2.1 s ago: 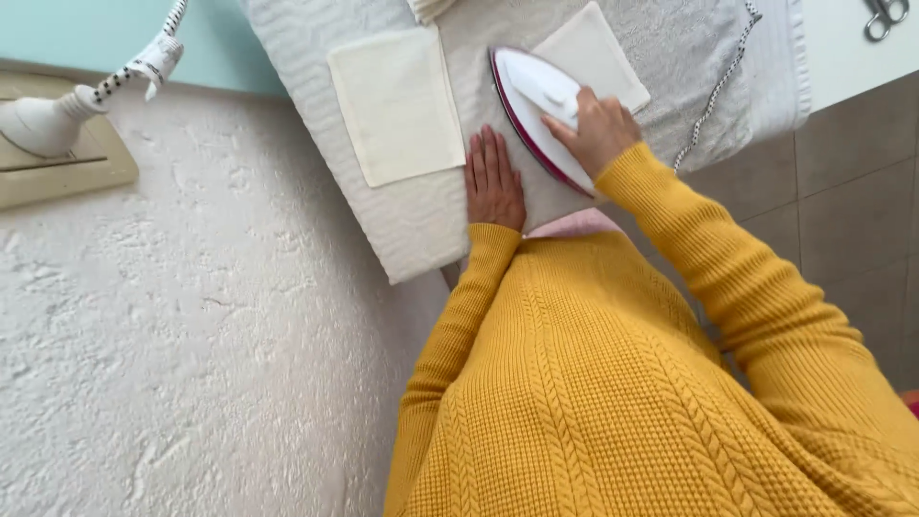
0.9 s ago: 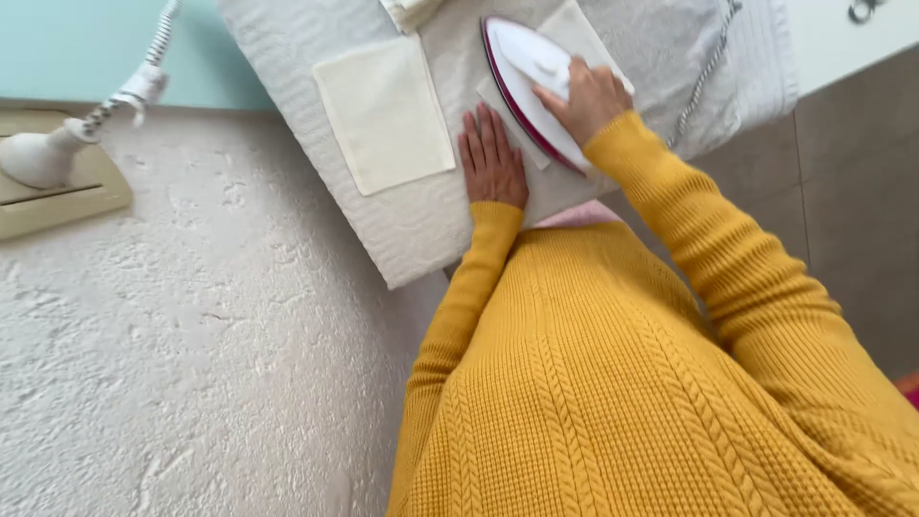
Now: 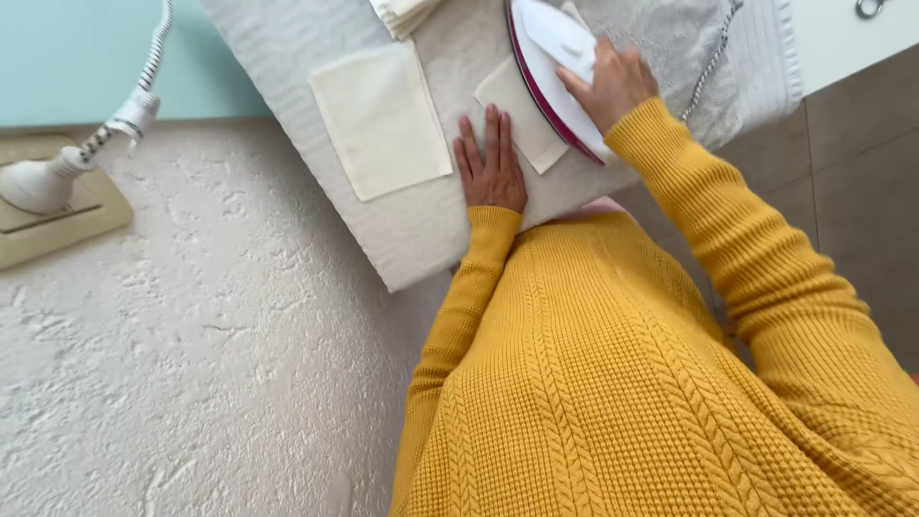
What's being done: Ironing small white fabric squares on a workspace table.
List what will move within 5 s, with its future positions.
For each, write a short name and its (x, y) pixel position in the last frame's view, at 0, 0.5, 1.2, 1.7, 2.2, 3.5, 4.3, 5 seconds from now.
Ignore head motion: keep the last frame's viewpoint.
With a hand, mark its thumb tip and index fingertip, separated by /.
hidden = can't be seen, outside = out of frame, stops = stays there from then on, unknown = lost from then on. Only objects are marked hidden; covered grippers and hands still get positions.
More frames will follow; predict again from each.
white and magenta iron: (561, 72) (579, 68) (674, 22) (674, 22) (674, 22) (503, 170) (507, 159) (613, 81)
small white fabric square: (531, 103) (531, 103) (558, 105) (529, 81) (529, 122) stops
left hand: (508, 151)/(501, 112) (509, 156)/(501, 115) (501, 106)/(486, 102) (476, 107)/(459, 91) (514, 182)/(516, 175) (472, 187)/(463, 187) (474, 184)/(462, 182) (400, 152)/(369, 141)
right hand: (563, 77)/(601, 65) (579, 70)/(617, 57) (558, 69)/(550, 23) (551, 44)/(564, 39) (651, 69)/(662, 41) (504, 180)/(535, 158) (504, 157)/(533, 136) (607, 66)/(641, 58)

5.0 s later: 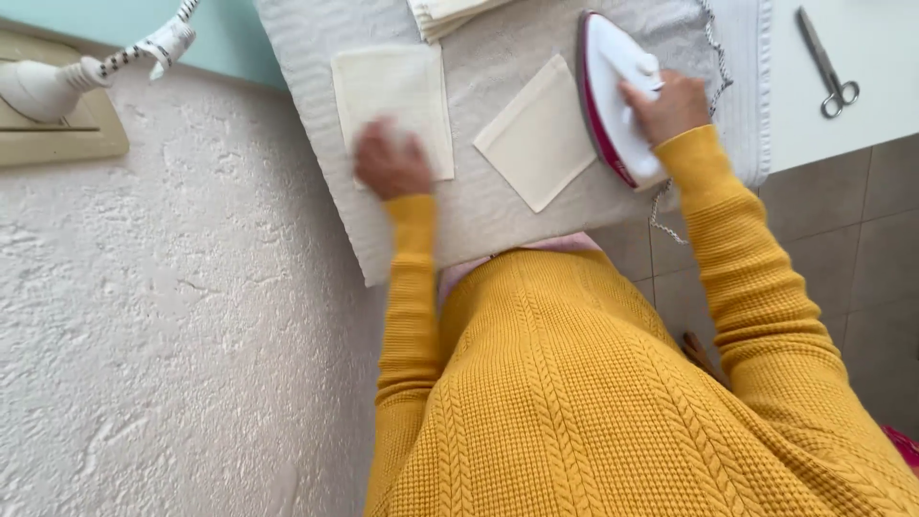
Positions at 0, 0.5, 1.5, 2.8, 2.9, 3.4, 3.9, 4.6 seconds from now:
white and magenta iron: (626, 98) (673, 74) (673, 74) (673, 74) (673, 74) (670, 95) (694, 130) (604, 193)
small white fabric square: (543, 134) (550, 122) (398, 175) (423, 226) stops
cream fabric rectangle: (392, 112) (402, 100) (404, 167) stops
small white fabric square: hidden hidden hidden outside outside outside (537, 98) (555, 229)
left hand: (411, 134)/(383, 117) (361, 48)/(338, 42) (376, 212)/(379, 202) (346, 7)/(340, 4) (441, 25)/outside (484, 7)/outside (537, 134)/(538, 117) (530, 188)/(507, 174)
right hand: (622, 84)/(650, 84) (517, 102)/(500, 83) (427, 182)/(427, 182) outside outside (676, 106)/(689, 98) (699, 145)/(706, 130) (603, 201)/(619, 187)

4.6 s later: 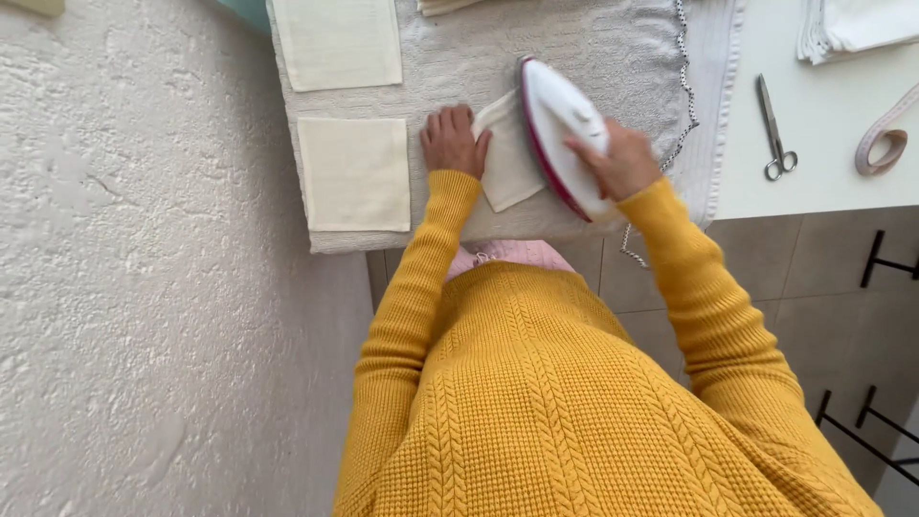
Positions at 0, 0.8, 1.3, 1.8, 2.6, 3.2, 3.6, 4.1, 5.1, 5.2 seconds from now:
white and magenta iron: (569, 139) (517, 127) (482, 157) (490, 172) (470, 153) (487, 171) (479, 153) (496, 156) (505, 136) (500, 118)
small white fabric square: (514, 149) (467, 146) stops
left hand: (489, 132)/(466, 109) (451, 137)/(435, 114) (458, 200)/(456, 196) (462, 207)/(461, 196) (453, 201)/(429, 159) (452, 202)/(432, 158) (453, 202)/(433, 158) (454, 202)/(433, 158) (471, 159)/(436, 119) (470, 162)/(436, 121)
right hand: (568, 141)/(585, 136) (516, 126)/(543, 125) (485, 169)/(514, 146) (487, 173)/(514, 152) (470, 158)/(500, 138) (483, 169)/(514, 158) (482, 157)/(516, 144) (491, 152)/(523, 151) (504, 130)/(536, 125) (501, 122)/(532, 126)

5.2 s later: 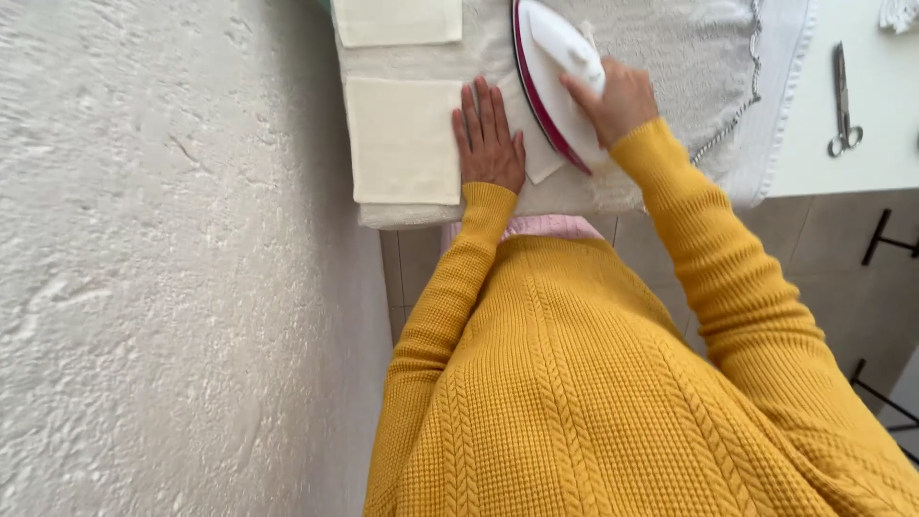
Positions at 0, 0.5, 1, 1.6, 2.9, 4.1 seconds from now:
white and magenta iron: (563, 83) (577, 96) (590, 94) (605, 74) (531, 130) (516, 113)
left hand: (522, 131)/(489, 86) (533, 117)/(508, 68) (534, 118)/(510, 70) (536, 119)/(513, 70) (485, 157)/(467, 122) (482, 160)/(466, 121)
right hand: (563, 88)/(592, 93) (575, 92)/(605, 90) (588, 78)/(617, 81) (607, 72)/(629, 75) (532, 140)/(556, 110) (518, 126)/(553, 111)

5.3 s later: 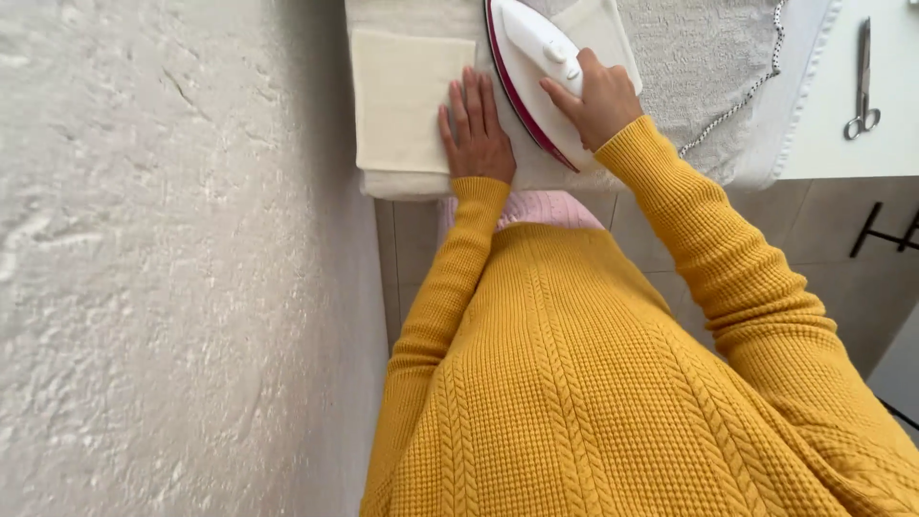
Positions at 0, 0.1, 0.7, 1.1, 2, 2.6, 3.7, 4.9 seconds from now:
white and magenta iron: (540, 78) (552, 97) (565, 95) (563, 74) (580, 57) (591, 67) (610, 68) (527, 90)
left hand: (494, 125)/(481, 78) (495, 125)/(484, 79) (494, 131)/(495, 80) (493, 133)/(494, 81) (546, 99)/(515, 53) (543, 92)/(523, 42) (546, 88)/(532, 36) (486, 122)/(468, 83)
right hand: (544, 93)/(580, 89) (553, 96)/(587, 87) (563, 91)/(594, 83) (564, 78)/(594, 71) (584, 62)/(614, 61) (593, 56)/(618, 57) (610, 51)/(641, 47) (530, 102)/(562, 82)

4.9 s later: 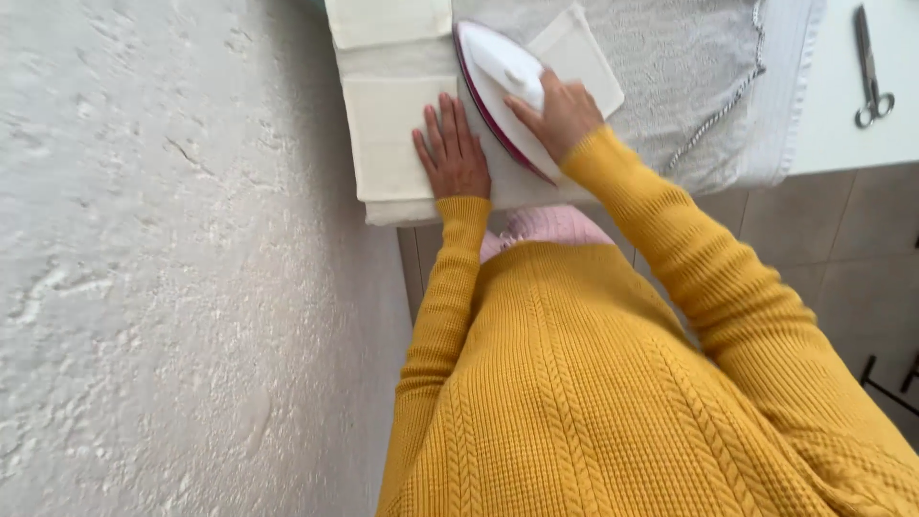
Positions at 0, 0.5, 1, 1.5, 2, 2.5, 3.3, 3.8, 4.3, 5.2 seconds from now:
white and magenta iron: (510, 96) (515, 100) (524, 107) (528, 101) (527, 91) (534, 89) (545, 93) (557, 84) (555, 79) (568, 69)
left hand: (475, 131)/(452, 96) (475, 127)/(455, 92) (477, 128)/(457, 92) (478, 128)/(457, 91) (475, 131)/(458, 95) (476, 132)/(462, 93) (502, 125)/(479, 86) (500, 121)/(479, 81) (517, 114)/(490, 73) (526, 107)/(502, 62)
right hand: (513, 108)/(544, 86) (514, 108)/(550, 82) (520, 103)/(553, 81) (523, 96)/(560, 82) (529, 99)/(568, 90) (539, 92)/(577, 79) (544, 93)/(578, 82) (554, 75)/(591, 64) (554, 69)/(590, 61) (565, 57)/(598, 48)

